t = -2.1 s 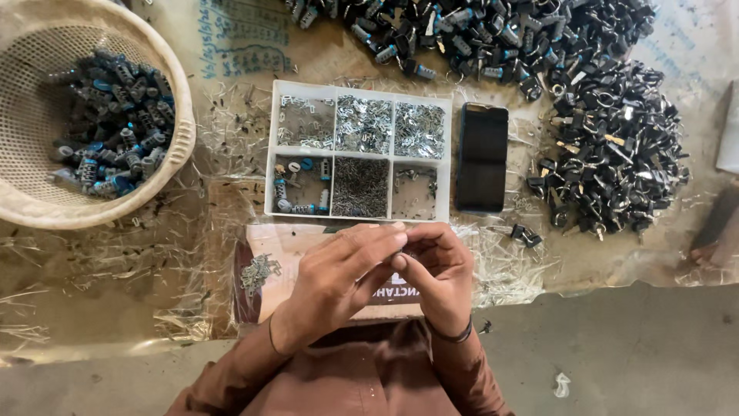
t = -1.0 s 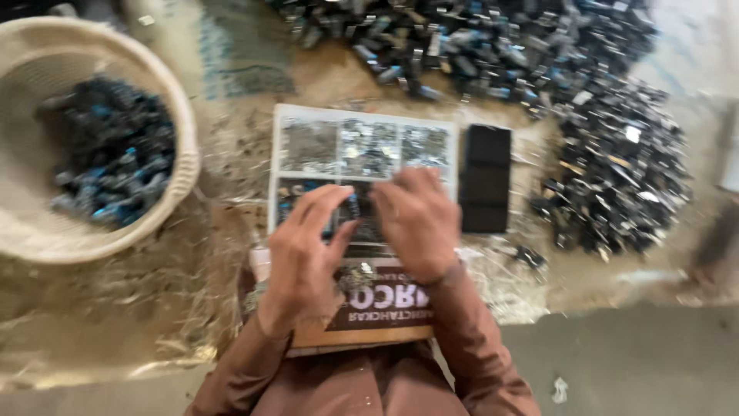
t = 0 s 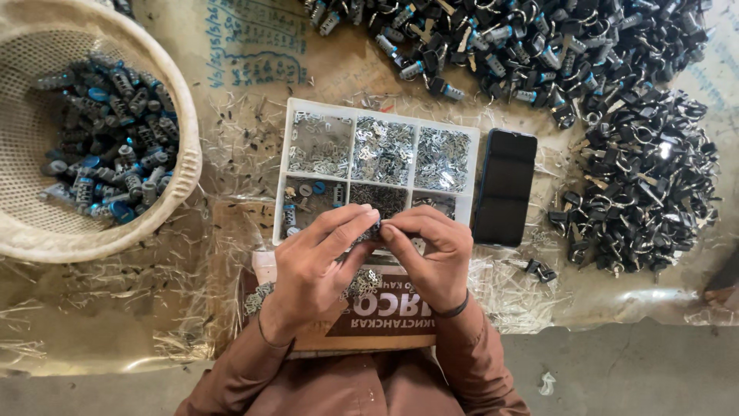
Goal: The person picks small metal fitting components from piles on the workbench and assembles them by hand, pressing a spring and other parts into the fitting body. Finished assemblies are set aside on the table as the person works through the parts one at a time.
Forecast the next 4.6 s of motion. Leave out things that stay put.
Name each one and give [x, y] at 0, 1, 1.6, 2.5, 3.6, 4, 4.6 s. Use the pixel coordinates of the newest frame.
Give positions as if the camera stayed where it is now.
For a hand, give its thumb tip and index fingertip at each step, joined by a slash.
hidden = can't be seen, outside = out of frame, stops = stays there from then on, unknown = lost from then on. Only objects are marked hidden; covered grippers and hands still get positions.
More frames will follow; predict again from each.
grey lock cylinder with blue cap: [375, 229] [384, 231] [375, 224] [371, 216] [371, 210] [364, 205] [362, 205]
left hand: [371, 243]/[372, 213] [378, 246]/[382, 214] [378, 239]/[368, 208] [369, 236]/[364, 201] [372, 227]/[368, 191] [368, 222]/[359, 185] [362, 222]/[360, 181]
right hand: [387, 229]/[388, 225] [401, 230]/[409, 218] [381, 205]/[384, 197] [398, 225]/[397, 214] [385, 191]/[387, 183] [383, 202]/[388, 197] [378, 201]/[380, 195]

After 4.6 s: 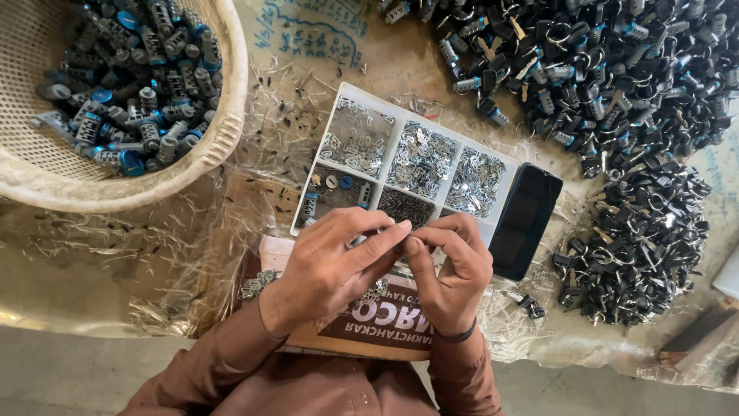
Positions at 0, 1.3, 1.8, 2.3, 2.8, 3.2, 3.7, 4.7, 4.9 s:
grey lock cylinder with blue cap: [400, 244] [414, 245] [426, 262] [425, 258] [435, 282] [447, 372] outside outside outside
left hand: [392, 257]/[407, 223] [395, 264]/[419, 231] [417, 274]/[426, 242] [419, 272]/[429, 241] [428, 295]/[438, 273] [437, 382]/[458, 355] outside outside outside/[391, 415]
right hand: [410, 239]/[415, 233] [412, 248]/[421, 241] [447, 263]/[450, 256] [432, 267]/[449, 254] [449, 300]/[467, 276] [457, 372]/[466, 353] outside/[404, 395] outside outside

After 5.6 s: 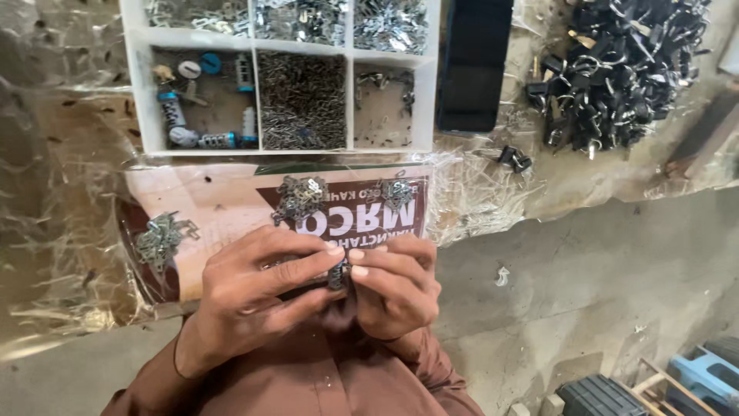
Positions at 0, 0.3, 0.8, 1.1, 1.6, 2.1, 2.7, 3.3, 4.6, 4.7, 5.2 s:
grey lock cylinder with blue cap: [337, 273] [342, 272] [312, 289] [64, 307] [147, 299] [127, 309] [193, 323] [293, 308] [315, 281] [324, 282] [219, 248]
left hand: [330, 294]/[333, 254] [332, 291]/[336, 254] [307, 309]/[304, 273] [96, 331]/[30, 292] [167, 313]/[118, 280] [156, 325]/[95, 293] [212, 337]/[177, 299] [291, 329]/[283, 290] [307, 297]/[310, 270] [312, 292]/[320, 265] [225, 269]/[199, 227]
right hand: [351, 262]/[360, 268] [355, 262]/[363, 268] [342, 271]/[342, 256] [191, 297]/[177, 244] [229, 294]/[218, 249] [185, 307]/[163, 246] [274, 336]/[264, 329] [343, 303]/[344, 292] [330, 286]/[336, 269] [336, 284]/[342, 258] [312, 267]/[333, 222]

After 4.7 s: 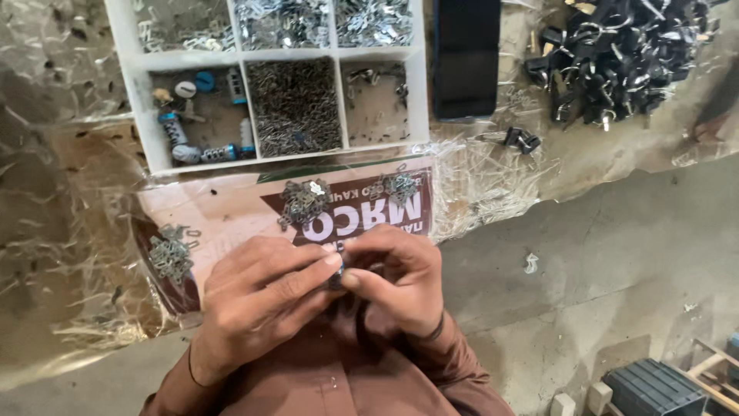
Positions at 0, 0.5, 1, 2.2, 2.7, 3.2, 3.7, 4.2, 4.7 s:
grey lock cylinder with blue cap: [337, 273] [235, 248] [255, 252] [343, 276] [325, 275] [215, 288] [174, 296] [292, 277] [300, 267]
left hand: [327, 284]/[330, 257] [243, 267]/[215, 230] [264, 271]/[239, 240] [343, 304]/[335, 257] [321, 296]/[317, 257] [217, 306]/[190, 281] [198, 306]/[151, 272] [291, 298]/[280, 259] [304, 290]/[289, 248]
right hand: [350, 275]/[354, 250] [328, 261]/[342, 216] [331, 269]/[359, 217] [383, 270]/[392, 266] [348, 271]/[356, 262] [263, 275]/[265, 240] [284, 313]/[278, 299] [339, 279]/[350, 268] [326, 267]/[332, 259]

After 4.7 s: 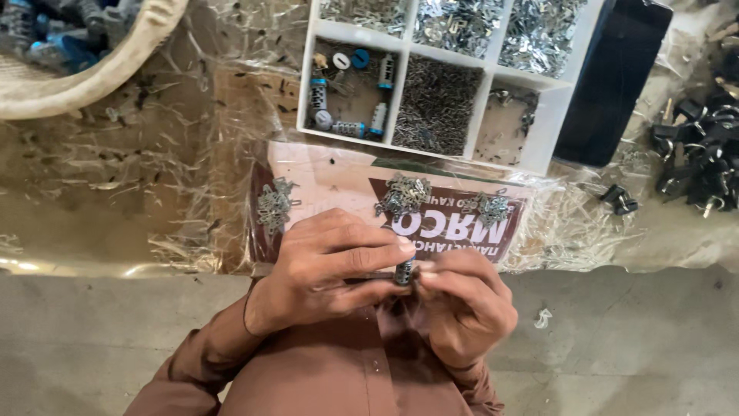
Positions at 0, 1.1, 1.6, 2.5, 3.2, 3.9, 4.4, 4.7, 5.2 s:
grey lock cylinder with blue cap: [404, 270] [426, 284] [440, 282] [439, 306] [442, 285] [448, 287] [439, 265] [460, 281] [461, 313]
left hand: [397, 292]/[404, 251] [415, 297]/[430, 263] [428, 298]/[446, 262] [427, 321]/[442, 285] [425, 291]/[451, 267] [433, 295]/[457, 270] [433, 280]/[441, 245] [449, 295]/[465, 261] [453, 330]/[468, 293]
right hand: [416, 275]/[428, 270] [451, 254]/[481, 238] [422, 287]/[439, 271] [437, 307]/[455, 301] [452, 290]/[455, 280] [445, 283]/[462, 271] [423, 276]/[443, 249] [442, 284]/[446, 272] [483, 315]/[488, 311]

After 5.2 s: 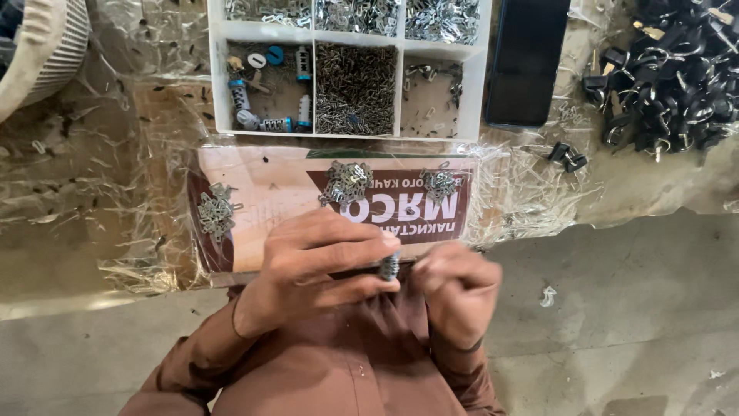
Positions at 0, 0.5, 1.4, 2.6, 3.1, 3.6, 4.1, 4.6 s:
grey lock cylinder with blue cap: [389, 266] [373, 260] [362, 251] [407, 235] [394, 235] [366, 225] hidden hidden
black-headed key with ring: hidden hidden hidden [452, 237] [418, 234] [394, 221] hidden hidden
grey lock cylinder with blue cap: [304, 64] [304, 64] [304, 64] [304, 64] [304, 64] [304, 64] [338, 96] [380, 137]
left hand: [388, 287]/[389, 244] [372, 286]/[371, 240] [355, 264]/[358, 229] [399, 240]/[404, 224] [387, 243]/[387, 227] [356, 243]/[343, 215] [308, 54]/[303, 7] [371, 131]/[390, 51]
right hand: [434, 275]/[436, 269] [403, 255]/[413, 257] [383, 261]/[381, 245] [447, 242]/[458, 220] [410, 235]/[418, 210] [408, 228]/[401, 201] [567, 82]/[540, 36] [407, 133]/[417, 98]

